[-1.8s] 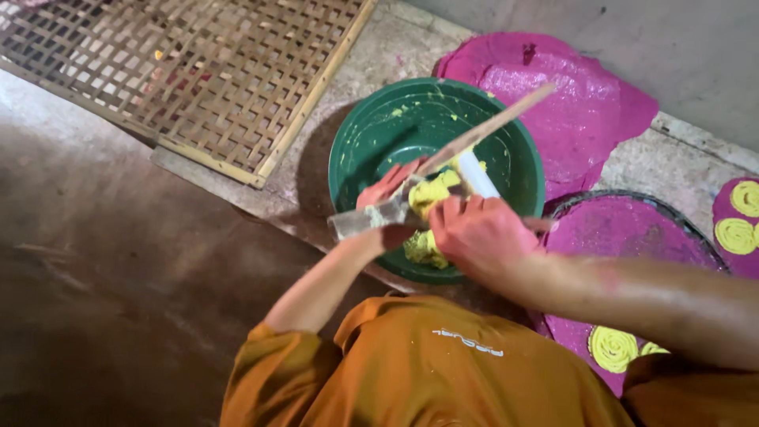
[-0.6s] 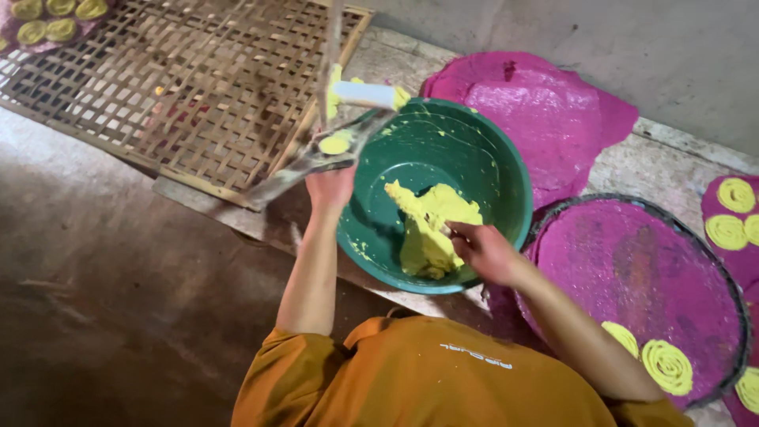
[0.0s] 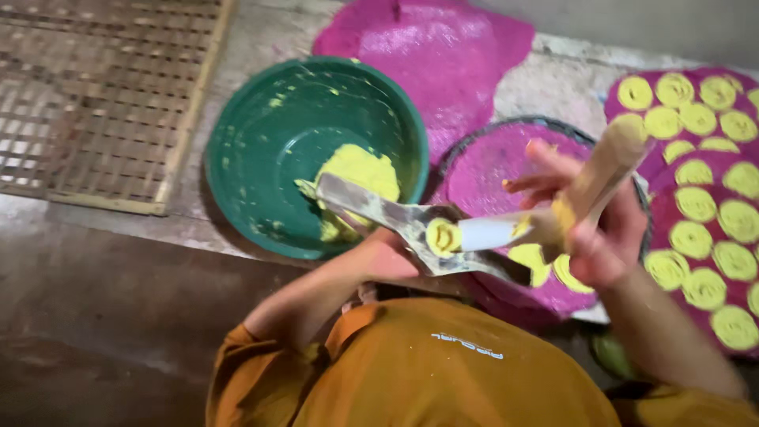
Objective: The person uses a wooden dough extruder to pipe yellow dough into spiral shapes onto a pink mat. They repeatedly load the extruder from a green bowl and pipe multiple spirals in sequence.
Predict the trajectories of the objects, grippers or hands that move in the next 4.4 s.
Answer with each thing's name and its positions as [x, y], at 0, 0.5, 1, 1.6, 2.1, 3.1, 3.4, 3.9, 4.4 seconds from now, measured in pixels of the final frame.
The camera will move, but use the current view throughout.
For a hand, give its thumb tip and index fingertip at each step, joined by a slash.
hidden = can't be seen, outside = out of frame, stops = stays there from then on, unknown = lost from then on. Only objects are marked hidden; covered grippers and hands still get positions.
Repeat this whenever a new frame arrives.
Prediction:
wooden dough extruder: [480, 231] [560, 226] [572, 217] [533, 200] [543, 190] [522, 215] [566, 193] [570, 181] [549, 166]
left hand: [446, 237]/[463, 228] [536, 243]/[560, 229] [486, 156]/[526, 125] [453, 133]/[474, 133] [460, 116]/[487, 118] [432, 136]/[460, 142] [483, 115]/[513, 119] [497, 84]/[527, 102] [473, 162]/[486, 148]
right hand: [572, 226]/[571, 155] [616, 258]/[620, 195] [635, 243]/[577, 266] [583, 233]/[573, 264] [592, 227]/[576, 250] [576, 247]/[561, 279] [615, 231]/[602, 264] [607, 223]/[588, 236] [601, 203]/[561, 200]

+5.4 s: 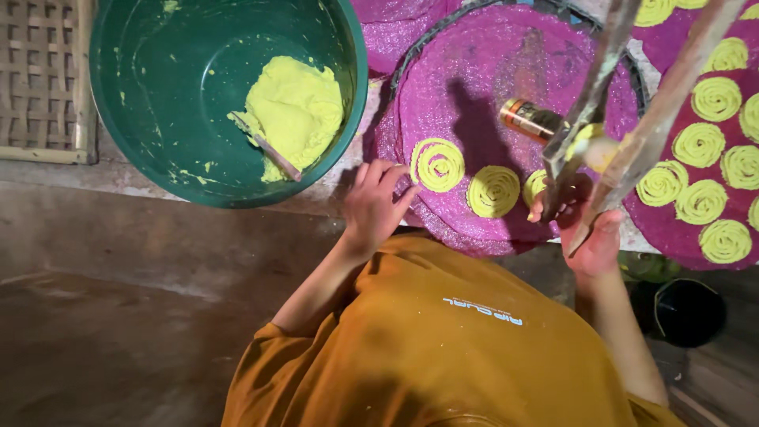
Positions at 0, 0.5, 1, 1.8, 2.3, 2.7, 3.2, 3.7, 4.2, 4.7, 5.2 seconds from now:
wooden dough extruder: [602, 148] [622, 158] [621, 161] [624, 169] [612, 172] [615, 174] [617, 175] [610, 174] [615, 178] [621, 179] [613, 178]
left hand: [417, 187]/[407, 171] [411, 187]/[410, 182] [413, 186]/[408, 183] [405, 201]/[415, 193] [427, 192]/[419, 185] [437, 163]/[435, 159] [431, 160]/[429, 157] [437, 179]/[434, 168] [435, 176]/[432, 167] [426, 181]/[436, 169] [405, 153]/[411, 128]
right hand: [619, 219]/[553, 180] [638, 233]/[570, 188] [636, 236]/[570, 190] [635, 242]/[574, 195] [624, 242]/[568, 201] [623, 246]/[572, 200] [626, 246]/[579, 205] [622, 244]/[577, 202] [623, 249]/[579, 204] [627, 248]/[580, 208] [620, 248]/[576, 202]

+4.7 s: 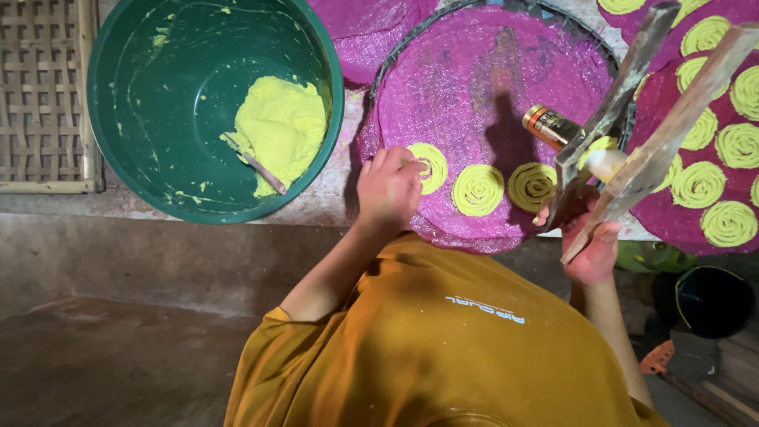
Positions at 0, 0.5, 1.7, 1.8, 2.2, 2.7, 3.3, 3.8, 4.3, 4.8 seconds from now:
wooden dough extruder: [607, 160] [601, 160] [647, 178] [654, 180] [668, 192] [665, 180] [606, 144] [456, 130] [431, 123] [427, 115]
round tray with pink mat: [498, 123] [498, 123] [498, 126] [500, 124] [493, 127] [482, 115] stops
left hand: [413, 182]/[421, 170] [392, 157]/[394, 133] [466, 226]/[458, 169] [469, 230]/[463, 171] [465, 232]/[469, 228] [426, 229]/[437, 224] [317, 119]/[299, 84] [335, 54]/[361, 65] [306, 50]/[337, 65] [292, 36]/[329, 54]
right hand: [619, 230]/[571, 193] [614, 230]/[568, 189] [654, 248]/[595, 199] [659, 253]/[602, 201] [667, 264]/[607, 211] [669, 252]/[605, 207] [619, 215]/[574, 178] [508, 149]/[504, 189] [479, 143]/[492, 174] [479, 139]/[493, 168]

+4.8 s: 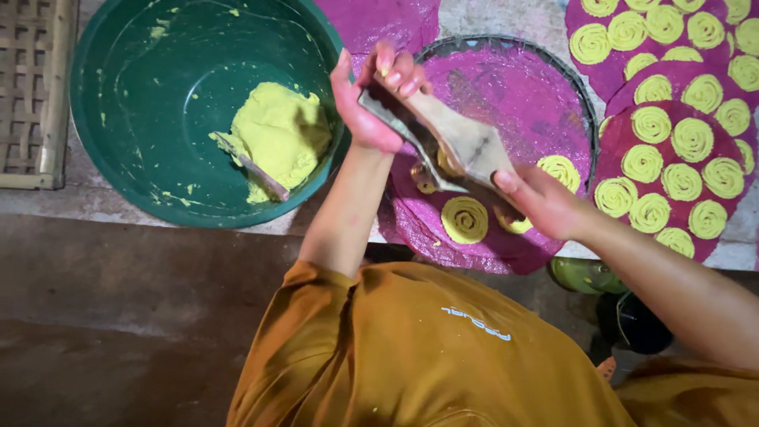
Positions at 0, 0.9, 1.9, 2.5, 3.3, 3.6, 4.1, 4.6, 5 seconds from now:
wooden dough extruder: [463, 148] [512, 124] [470, 151] [462, 153] [482, 137] [439, 148] [486, 130] [476, 175] [520, 137]
left hand: [345, 53]/[382, 77] [440, 160]/[436, 133] [365, 81]/[396, 98] [348, 81]/[384, 96] [371, 62]/[407, 77] [326, 65]/[364, 83] [377, 50]/[411, 67] [373, 89]/[401, 111] [419, 32]/[457, 54]
right hand: [506, 176]/[504, 203] [556, 161]/[539, 176] [507, 172]/[508, 189] [506, 173]/[501, 185] [523, 157]/[525, 178] [486, 170]/[487, 184] [523, 151]/[524, 171] [523, 193]/[525, 218] [561, 160]/[553, 173]

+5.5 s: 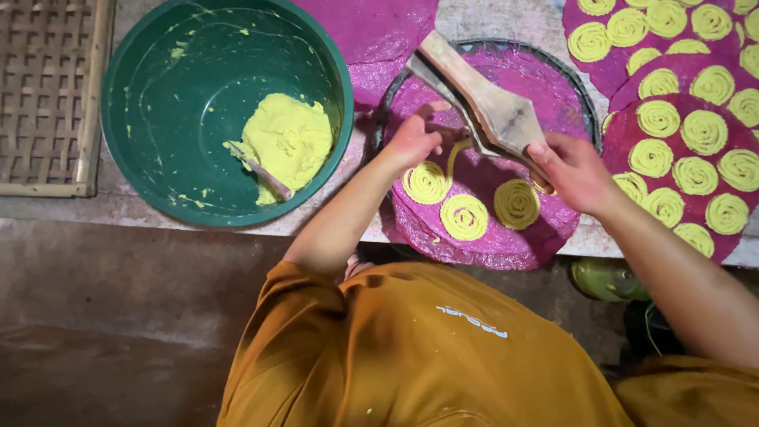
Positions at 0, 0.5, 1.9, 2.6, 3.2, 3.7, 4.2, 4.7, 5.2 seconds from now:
wooden dough extruder: [498, 119] [527, 110] [377, 275] [199, 168] [123, 152] [105, 147] [122, 139] [166, 140] [153, 133]
dough-covered spoon: [259, 171] [259, 171] [259, 171] hidden hidden hidden [215, 155] [130, 155] [95, 151]
left hand: [444, 139]/[451, 110] [412, 157]/[413, 151] [383, 281]/[410, 252] [111, 206]/[175, 178] [150, 159]/[105, 138] [78, 153]/[83, 121] [139, 139]/[80, 103] [174, 156]/[143, 113] [170, 152]/[115, 97]
right hand: [533, 144]/[529, 163] [558, 151]/[533, 168] [446, 284]/[458, 202] [247, 123]/[261, 107] [243, 152]/[237, 139] [252, 159]/[261, 158] [230, 148]/[243, 143] [176, 160]/[158, 147] [146, 154]/[135, 144]

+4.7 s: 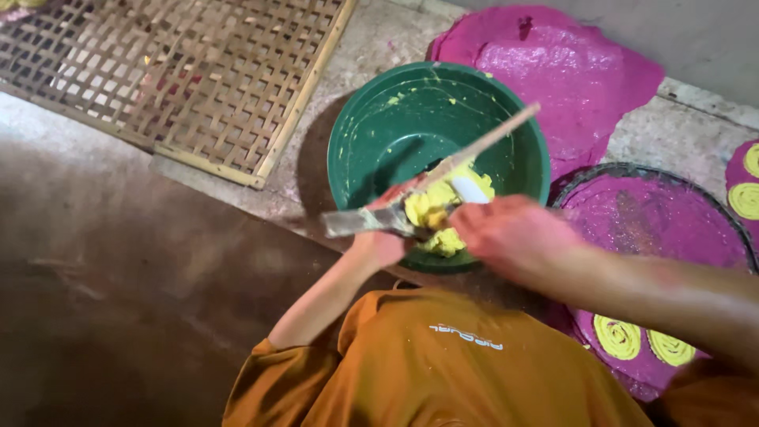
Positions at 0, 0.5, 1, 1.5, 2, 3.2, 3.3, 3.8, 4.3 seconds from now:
wooden dough extruder: [427, 199] [428, 192] [427, 188] [420, 181] [385, 150] [373, 151] [379, 153] [386, 165] [650, 313]
dough-covered spoon: [448, 216] [449, 210] [483, 206] [482, 213] [420, 181] [492, 164] [489, 159] [453, 215] [453, 215]
left hand: [425, 214]/[421, 173] [428, 211]/[418, 157] [438, 217]/[434, 168] [423, 200]/[418, 147] [392, 160]/[363, 120] [368, 192]/[373, 173] [371, 199]/[376, 172] [398, 221]/[405, 200] [607, 299]/[606, 297]
right hand: [488, 235]/[475, 218] [484, 227]/[477, 215] [479, 219]/[472, 202] [473, 215]/[470, 198] [452, 209]/[439, 177] [529, 186]/[520, 164] [516, 182]/[510, 160] [495, 212]/[485, 175] [756, 358]/outside

